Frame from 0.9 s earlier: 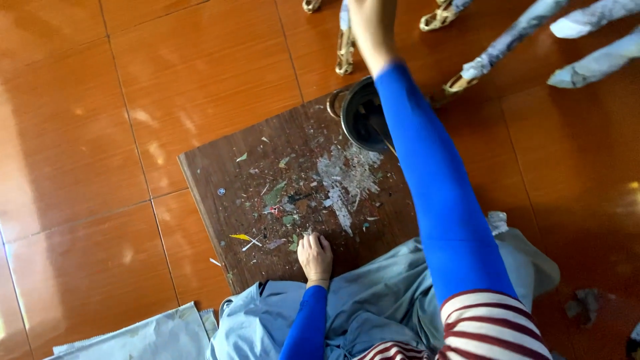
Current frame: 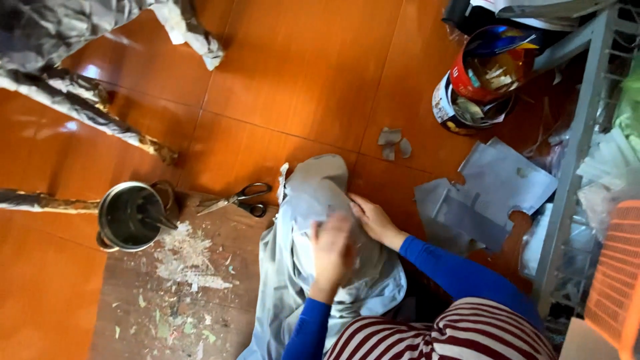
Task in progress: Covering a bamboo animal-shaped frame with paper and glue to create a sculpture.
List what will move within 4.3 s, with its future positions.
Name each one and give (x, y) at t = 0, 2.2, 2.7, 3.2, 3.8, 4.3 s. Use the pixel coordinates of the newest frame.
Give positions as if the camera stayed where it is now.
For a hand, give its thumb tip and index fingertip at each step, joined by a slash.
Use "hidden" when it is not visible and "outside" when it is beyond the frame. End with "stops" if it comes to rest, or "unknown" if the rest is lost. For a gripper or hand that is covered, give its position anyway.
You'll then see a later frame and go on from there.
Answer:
large folded white paper sheet: hidden hidden hidden hidden (344, 116) (354, 129)
left hand: (348, 245)/(345, 223) (366, 262)/(375, 227) (358, 264)/(374, 233) (361, 274)/(377, 244) (375, 236)/(375, 228) (387, 293)/(381, 266)

